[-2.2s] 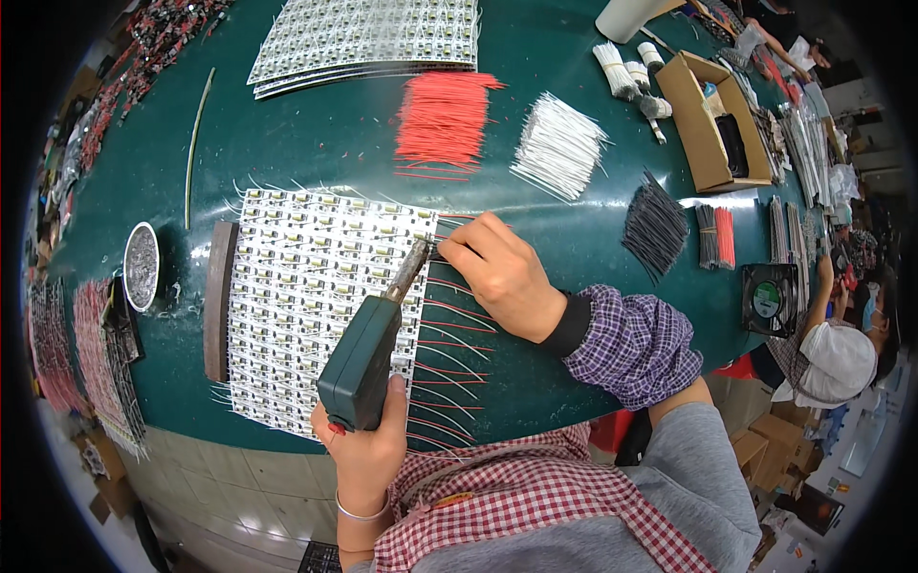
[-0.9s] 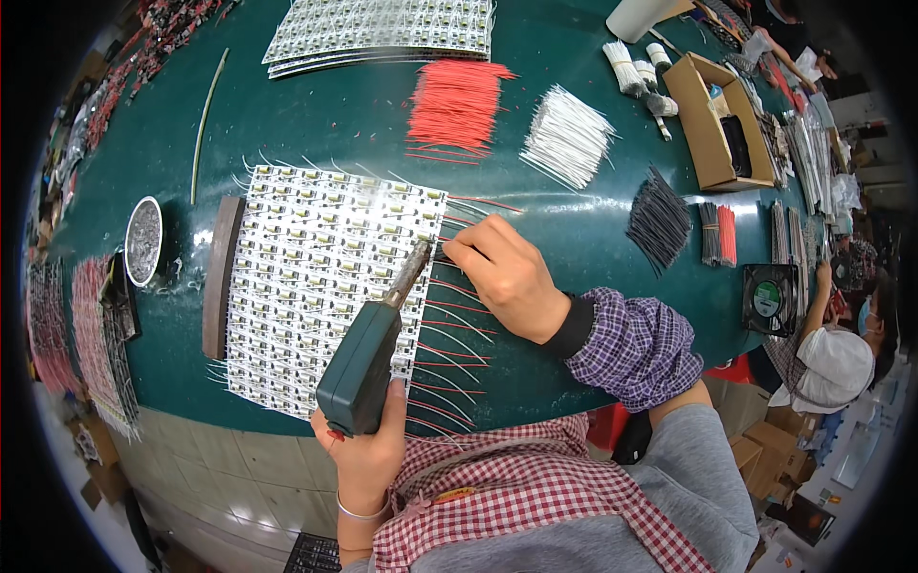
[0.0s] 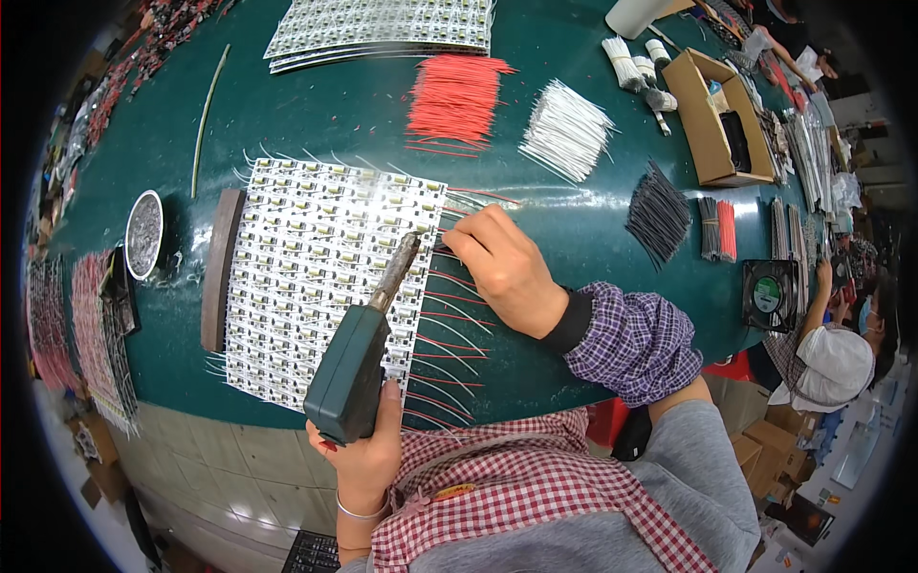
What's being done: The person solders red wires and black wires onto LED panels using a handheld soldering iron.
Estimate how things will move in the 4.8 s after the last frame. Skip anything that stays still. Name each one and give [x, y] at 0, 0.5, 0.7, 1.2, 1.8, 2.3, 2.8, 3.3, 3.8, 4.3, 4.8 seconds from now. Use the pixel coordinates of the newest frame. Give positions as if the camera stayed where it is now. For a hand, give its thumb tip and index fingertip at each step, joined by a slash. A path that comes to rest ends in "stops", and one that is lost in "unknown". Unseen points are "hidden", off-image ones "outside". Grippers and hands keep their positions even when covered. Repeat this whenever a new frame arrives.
green soldering gun: [354, 357] [359, 367] [366, 366] [361, 369] [352, 382] [367, 386] [355, 390] [357, 391] [369, 376] [198, 397] [250, 371]
left hand: [394, 387]/[373, 373] [396, 404]/[367, 385] [391, 397]/[370, 379] [396, 402]/[378, 393] [391, 411]/[366, 397] [393, 414]/[376, 404] [394, 421]/[373, 410] [390, 419]/[367, 406] [393, 406]/[382, 400] [243, 405]/[214, 398] [293, 399]/[274, 382]
right hand: [466, 259]/[454, 237] [463, 279]/[449, 260] [462, 279]/[448, 260] [461, 279]/[447, 260] [463, 297]/[448, 274] [460, 298]/[445, 275] [458, 299]/[443, 275] [458, 297]/[444, 275] [456, 296]/[441, 273] [476, 285]/[456, 268] [475, 281]/[454, 267]

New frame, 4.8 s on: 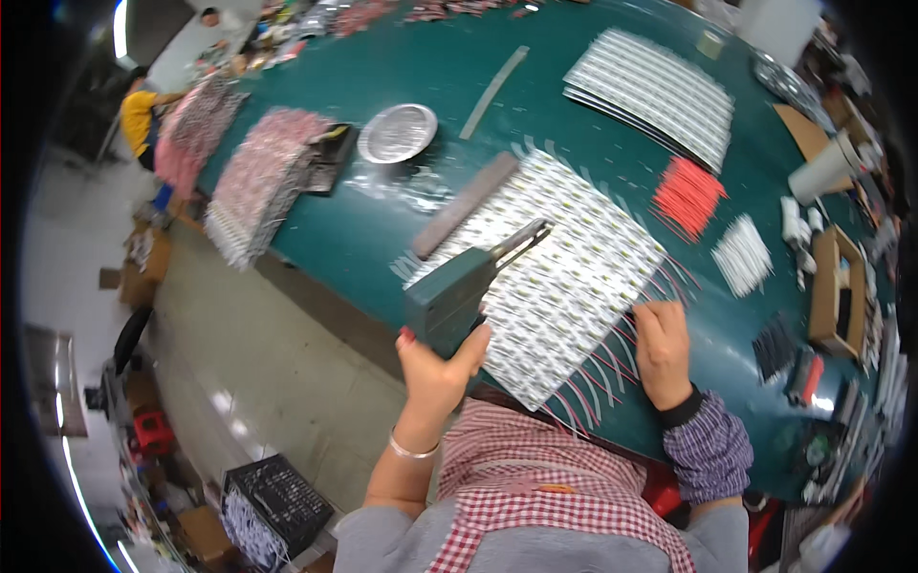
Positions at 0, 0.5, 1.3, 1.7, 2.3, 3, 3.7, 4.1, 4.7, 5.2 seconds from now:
green soldering gun: [462, 286] [505, 359] [520, 368] [525, 368] [506, 372] [510, 383] [498, 386] [491, 390] [498, 396] [483, 398]
left hand: [485, 328]/[475, 307] [520, 393]/[508, 369] [528, 400]/[516, 385] [531, 398]/[523, 385] [522, 406]/[508, 390] [519, 411]/[509, 401] [510, 418]/[499, 406] [506, 420]/[495, 409] [508, 427]/[497, 416] [496, 436]/[490, 422]
right hand: [643, 325]/[639, 306] [630, 340]/[628, 319] [621, 342]/[619, 323] [621, 342]/[619, 321] [621, 345]/[621, 326] [610, 355]/[609, 337] [610, 353]/[608, 338] [608, 364]/[607, 346] [601, 366]/[598, 348] [602, 365]/[598, 346]

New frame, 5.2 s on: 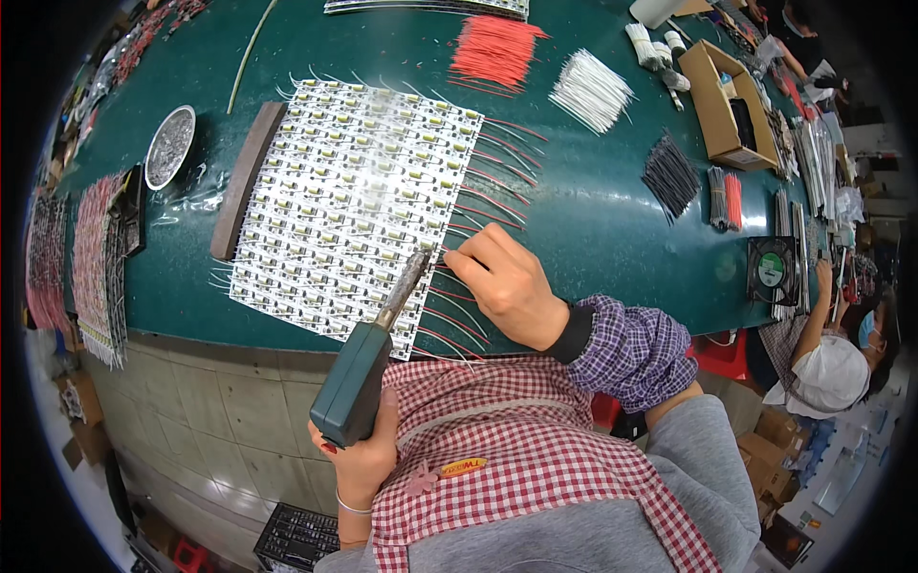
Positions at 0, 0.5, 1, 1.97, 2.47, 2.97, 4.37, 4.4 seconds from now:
green soldering gun: [360, 367] [354, 377] [366, 377] [357, 390] [360, 398] [368, 394] [364, 411] [362, 411]
left hand: [394, 401]/[382, 389] [388, 402]/[372, 394] [397, 413]/[381, 403] [391, 418]/[371, 409] [390, 425]/[372, 419] [391, 421]/[377, 421] [381, 433]/[366, 432] [383, 433]/[369, 432]

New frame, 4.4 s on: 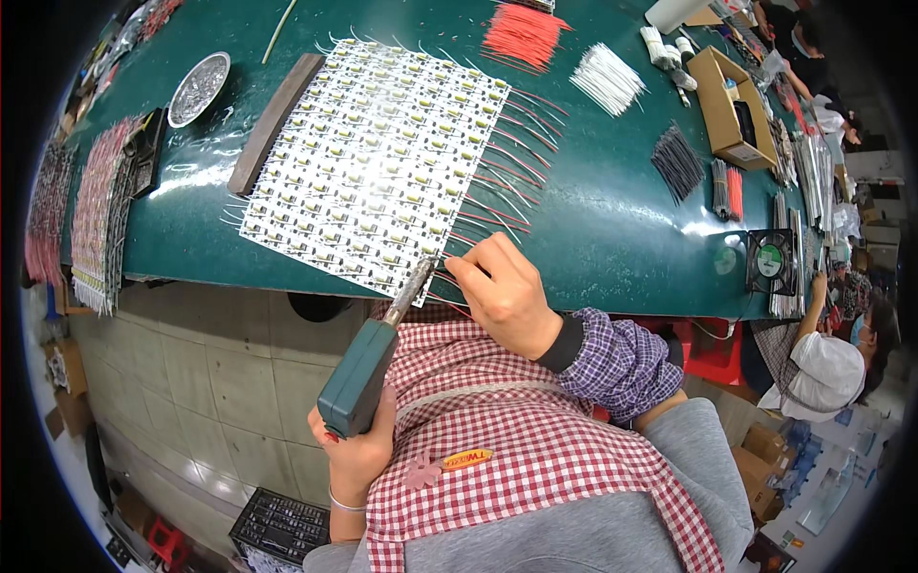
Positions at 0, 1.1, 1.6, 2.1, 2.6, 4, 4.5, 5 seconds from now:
green soldering gun: [366, 362] [354, 385] [362, 381] [348, 392] [352, 403] [337, 400] [304, 394] [185, 333]
left hand: [386, 388]/[371, 386] [380, 409]/[362, 400] [384, 405]/[372, 399] [377, 416]/[358, 402] [378, 423]/[360, 414] [369, 421]/[349, 404] [344, 410]/[313, 387] [210, 335]/[211, 315]
right hand: [468, 279]/[457, 266] [460, 295]/[450, 286] [459, 293]/[450, 287] [459, 292]/[451, 287] [453, 309]/[448, 302] [477, 241]/[481, 237] [510, 209]/[516, 203] [671, 163]/[676, 164]

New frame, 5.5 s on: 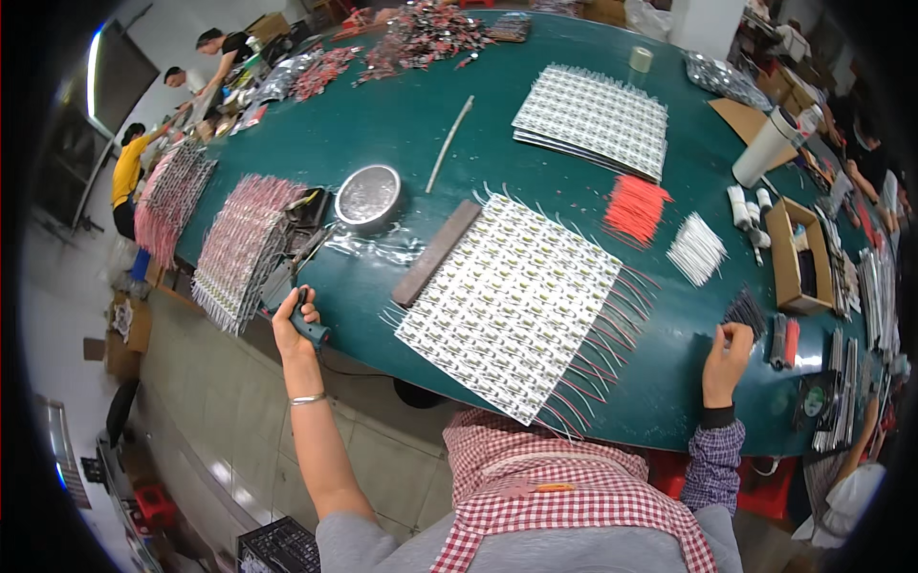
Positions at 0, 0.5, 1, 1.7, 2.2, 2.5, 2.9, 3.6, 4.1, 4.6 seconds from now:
long thin pale strip: [448, 142] [448, 142] [448, 142] [440, 140] [598, 344] [584, 370] [472, 393] [463, 440] [479, 423] [500, 390]
left hand: [291, 290]/[302, 286] [281, 279]/[294, 284] [370, 242]/[367, 237] [429, 179]/[421, 176] [551, 373]/[550, 367] [542, 408]/[538, 397] [459, 455]/[462, 440] [430, 496]/[431, 483] [446, 479]/[448, 460] [454, 464]/[460, 436]
right hand: [722, 329]/[726, 331] [721, 327]/[723, 329] [704, 325]/[704, 319] [680, 326]/[679, 322] [645, 279]/[619, 272] [629, 296]/[613, 319] [560, 346]/[547, 332] [537, 391]/[539, 390] stops

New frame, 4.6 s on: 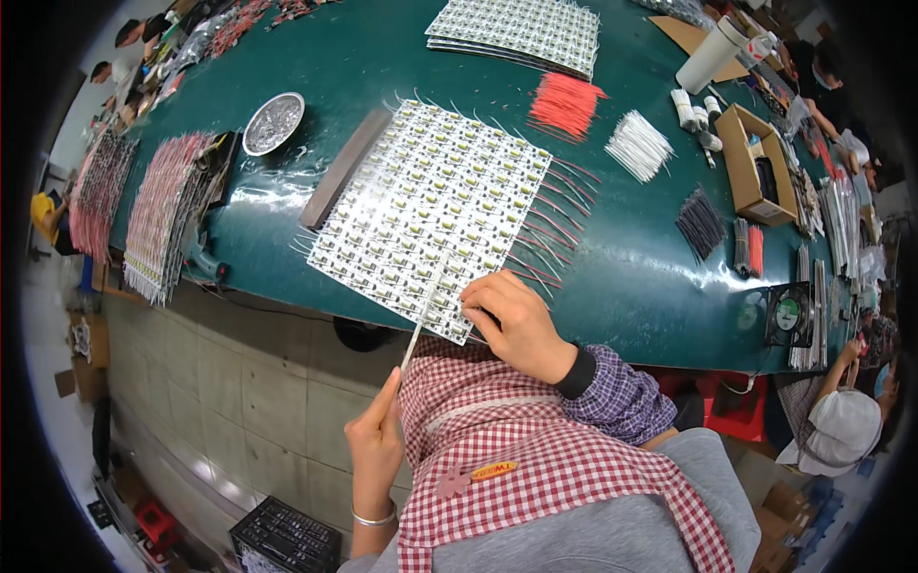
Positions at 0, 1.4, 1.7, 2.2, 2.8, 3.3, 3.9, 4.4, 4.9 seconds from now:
long thin pale strip: [426, 309] [451, 244] [448, 265] [454, 245] [472, 221] [474, 219] [474, 223] [480, 229] [500, 230]
left hand: [393, 404]/[394, 370] [412, 342]/[416, 315] [422, 350]/[409, 334] [411, 343]/[410, 333] [413, 336]/[412, 326] [415, 332]/[413, 322] [415, 330]/[413, 320] [421, 334]/[422, 322] [444, 346]/[453, 314]
right hand: [472, 311]/[472, 305] [505, 237]/[503, 231] [508, 243]/[509, 235] [503, 244]/[502, 235] [527, 170]/[519, 164] [513, 167]/[502, 159] [517, 166]/[501, 158] [510, 158]/[505, 164] [517, 186]/[526, 173]

